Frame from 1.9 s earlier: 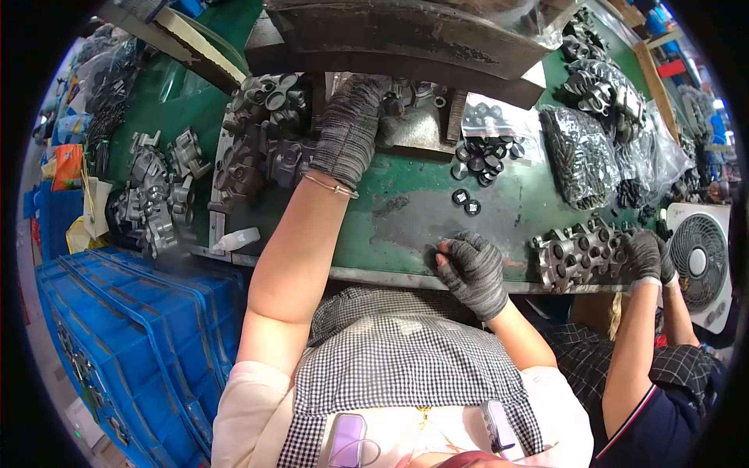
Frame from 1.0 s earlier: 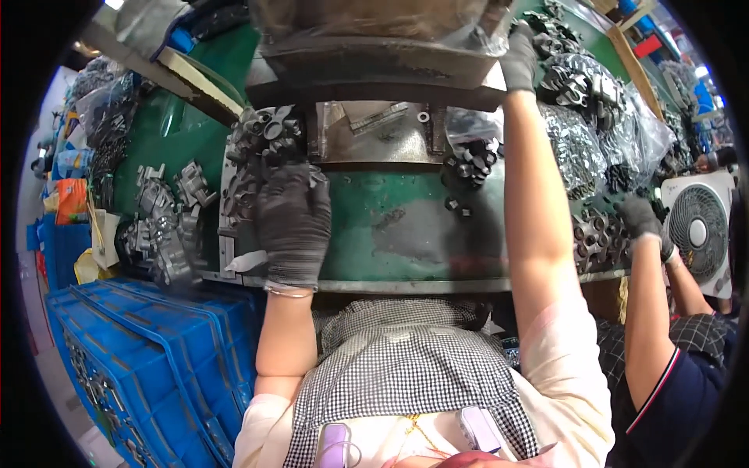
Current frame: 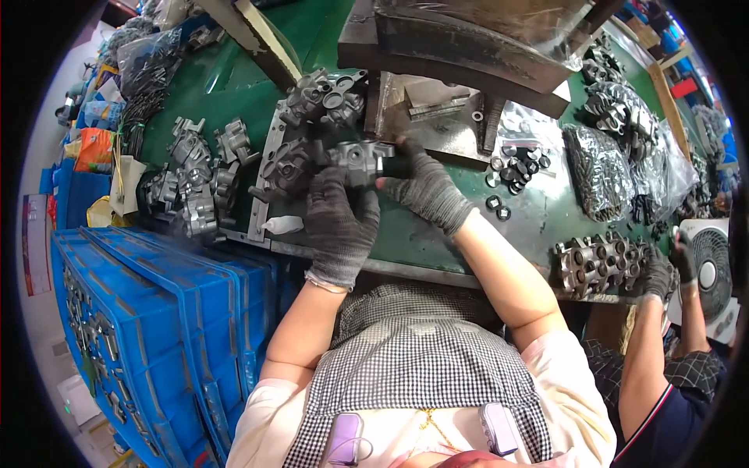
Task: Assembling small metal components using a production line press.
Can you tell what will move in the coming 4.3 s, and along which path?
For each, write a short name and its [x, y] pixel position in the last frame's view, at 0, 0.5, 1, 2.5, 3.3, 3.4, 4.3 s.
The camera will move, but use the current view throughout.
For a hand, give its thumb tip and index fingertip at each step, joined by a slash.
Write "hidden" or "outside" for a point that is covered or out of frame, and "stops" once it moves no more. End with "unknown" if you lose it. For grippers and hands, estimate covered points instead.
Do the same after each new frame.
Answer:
grey cast metal housing: [358, 161] [428, 215] [453, 222] [452, 235] [435, 236] [436, 236] [450, 231]
small black round cap: [503, 213] [503, 213] [503, 213] [496, 220] hidden hidden [439, 242]
left hand: [365, 191]/[347, 168] [379, 207]/[379, 201] [425, 238]/[431, 220] [423, 259]/[426, 228] [425, 261]/[431, 231] [427, 261]/[432, 230] [427, 255]/[431, 229]
right hand: [390, 179]/[399, 141] [452, 234]/[463, 188] [505, 223]/[520, 187] [497, 233]/[506, 212] unknown

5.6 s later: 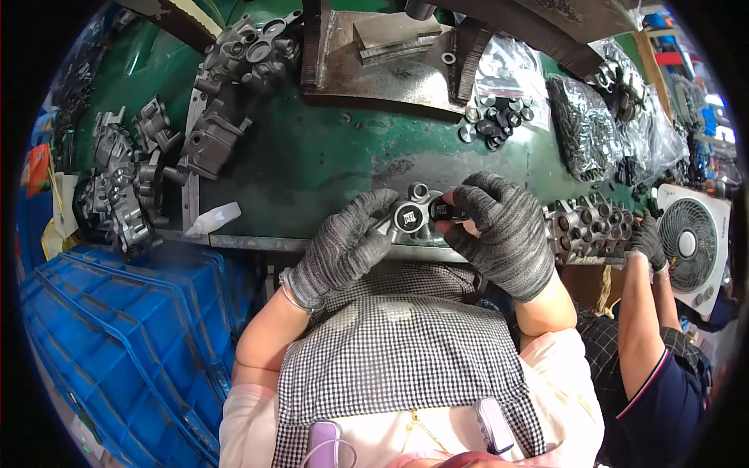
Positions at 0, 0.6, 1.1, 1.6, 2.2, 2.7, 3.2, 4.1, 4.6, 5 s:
grey cast metal housing: [421, 213] [421, 213] [421, 213] [420, 211] [379, 48] [391, 46] [407, 44] [410, 49] [467, 139] [579, 26]
small black round cap: [408, 218] [408, 218] [408, 217] [407, 214] [362, 41] [375, 32] [396, 29] [433, 96] [454, 144] hidden
small black round cap: [440, 209] [440, 210] [439, 210] [438, 206] [393, 28] hidden hidden hidden [477, 127] hidden
left hand: [388, 235]/[388, 198] [387, 238]/[387, 197] [387, 233]/[388, 199] [389, 228]/[392, 200] [342, 55]/[348, 50] [365, 61]/[363, 36] [375, 30]/[381, 43] [376, 27]/[385, 41] [463, 176]/[431, 104] [186, 133]/[185, 114]

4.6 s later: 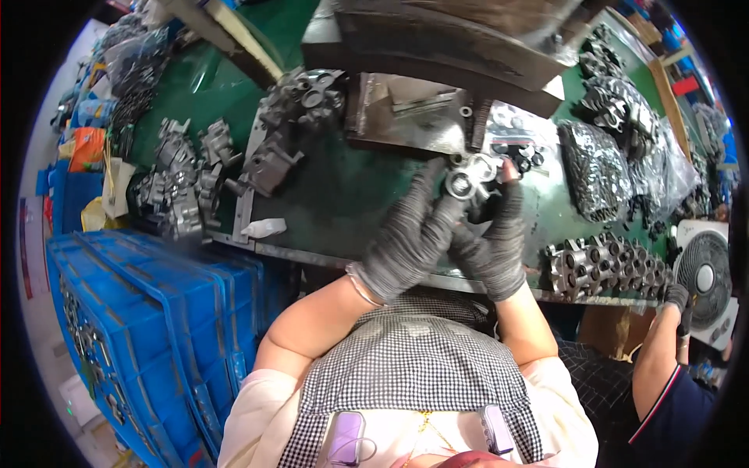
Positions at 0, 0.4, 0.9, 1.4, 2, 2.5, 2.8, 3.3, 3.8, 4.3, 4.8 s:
grey cast metal housing: [470, 179] [578, 69] hidden hidden hidden hidden hidden hidden hidden hidden hidden
grey cast metal housing: [269, 165] [269, 165] [278, 161] [255, 132] [420, 224] [425, 221] [436, 216] [437, 219] [444, 223] [439, 222] [438, 228]
left hand: [462, 207]/[439, 150] [255, 153]/[254, 139] [245, 175]/[243, 165] [222, 171]/[213, 151] [406, 245]/[405, 219] [413, 249]/[404, 208] [416, 246]/[403, 217] [417, 248]/[408, 218] [419, 251]/[408, 210] stops
right hand: [448, 226]/[491, 168] [550, 70]/[592, 73] [527, 17]/[542, 10] [545, 130]/[552, 118] [499, 186]/[501, 168] [514, 178]/[511, 167] [484, 204]/[483, 195] [486, 209]/[488, 201] [488, 216]/[495, 203] [479, 214]/[484, 204] [477, 221]/[478, 202]

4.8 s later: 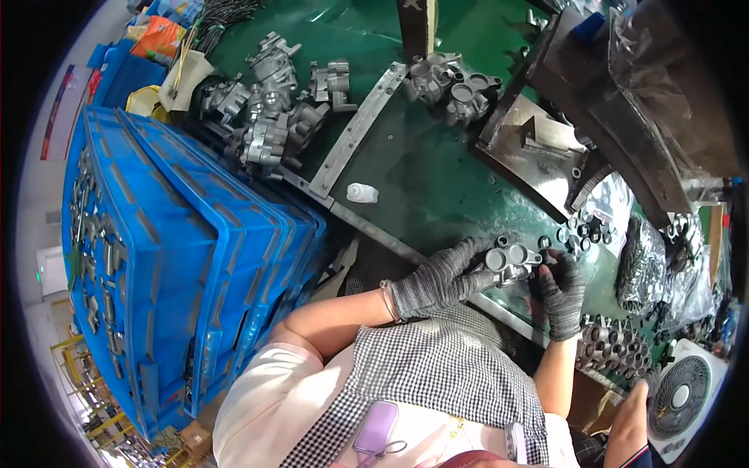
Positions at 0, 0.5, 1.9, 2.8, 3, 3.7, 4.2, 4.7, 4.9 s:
grey cast metal housing: [510, 261] [499, 261] [502, 275] [498, 275] [505, 274] [494, 268] stops
small black round cap: hidden [540, 276] [503, 274] [499, 276] [495, 276] [480, 270] stops
small black round cap: [544, 242] [544, 242] [544, 242] [544, 242] [544, 242] [533, 260] [536, 263] [522, 264] [521, 264]
left hand: [492, 277]/[495, 240] [482, 282]/[483, 254] [479, 292]/[490, 254] [479, 300]/[493, 252] [480, 297]/[491, 251] [464, 292]/[468, 251] [464, 292]/[470, 250] [461, 290]/[463, 264] [462, 291]/[464, 262]
right hand: [542, 268]/[548, 252] [551, 278]/[560, 263] [502, 292]/[514, 267] [501, 293]/[508, 272] [532, 284]/[540, 262] [531, 274]/[543, 253] [532, 276]/[541, 255] [516, 279]/[526, 254] [517, 279]/[525, 254]

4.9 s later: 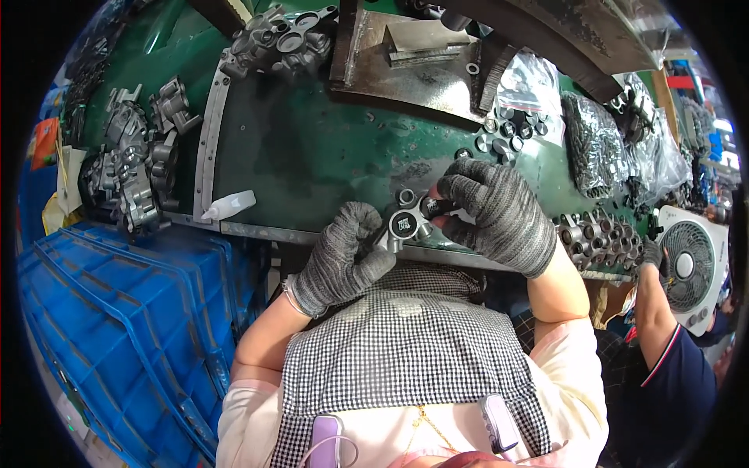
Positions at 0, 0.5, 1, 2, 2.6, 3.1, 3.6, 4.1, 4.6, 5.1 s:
grey cast metal housing: [413, 219] [413, 219] [413, 219] [411, 219] [409, 217] [408, 214] [415, 213] [424, 221] [428, 212] [421, 222]
small black round cap: [403, 225] [403, 224] [404, 224] [408, 223] [406, 221] [406, 217] [409, 217] [420, 227] [418, 218] [416, 226]
left hand: [387, 255]/[376, 223] [388, 258]/[376, 222] [389, 258]/[377, 224] [397, 254]/[382, 223] [398, 251]/[385, 222] [398, 250]/[382, 216] [401, 253]/[385, 220] [416, 263]/[403, 215] [410, 261]/[410, 224] [409, 261]/[392, 209]
right hand: [442, 219]/[437, 190] [442, 221]/[429, 191] [443, 216]/[434, 188] [426, 249]/[416, 221] [424, 247]/[407, 222] [418, 246]/[414, 209] [425, 215]/[414, 201] [434, 221]/[429, 212] [426, 243]/[421, 231] [427, 248]/[421, 225]

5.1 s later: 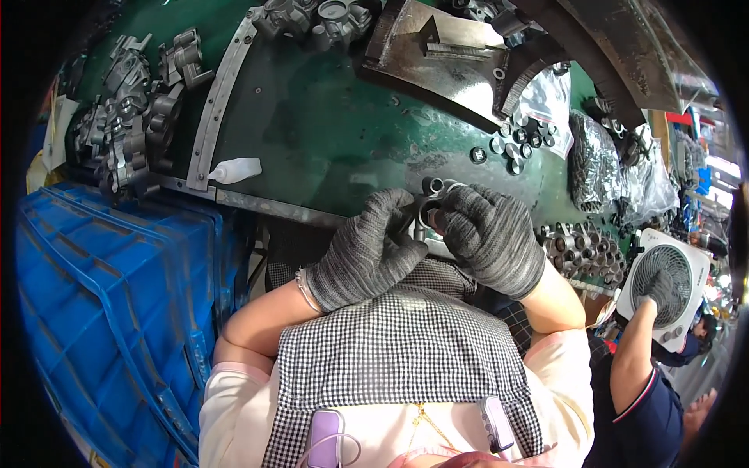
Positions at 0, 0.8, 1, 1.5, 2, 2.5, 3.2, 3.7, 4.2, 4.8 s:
grey cast metal housing: [435, 212] [433, 213] [433, 212] [435, 203] [470, 105] [465, 51] [467, 50] [475, 52] [469, 48] [612, 91]
small black round cap: [431, 215] [430, 215] [429, 215] [424, 209] [454, 102] [457, 34] [459, 35] hidden hidden hidden
small black round cap: hidden hidden hidden [451, 193] [489, 94] hidden hidden hidden hidden hidden
left hand: [419, 250]/[408, 195] [422, 248]/[413, 194] [423, 249]/[413, 194] [414, 242]/[405, 189] [463, 124]/[452, 103] [439, 32]/[442, 37] [440, 29]/[438, 30] [475, 34]/[460, 42] [467, 34]/[448, 23] [401, 86]/[410, 77]
right hand: [439, 238]/[436, 215] [440, 240]/[434, 208] [439, 238]/[432, 200] [489, 187]/[487, 167] [487, 209]/[488, 189] [461, 217]/[465, 198] [461, 220]/[466, 200] [460, 221]/[463, 202] [457, 206]/[468, 179] [580, 91]/[602, 86]

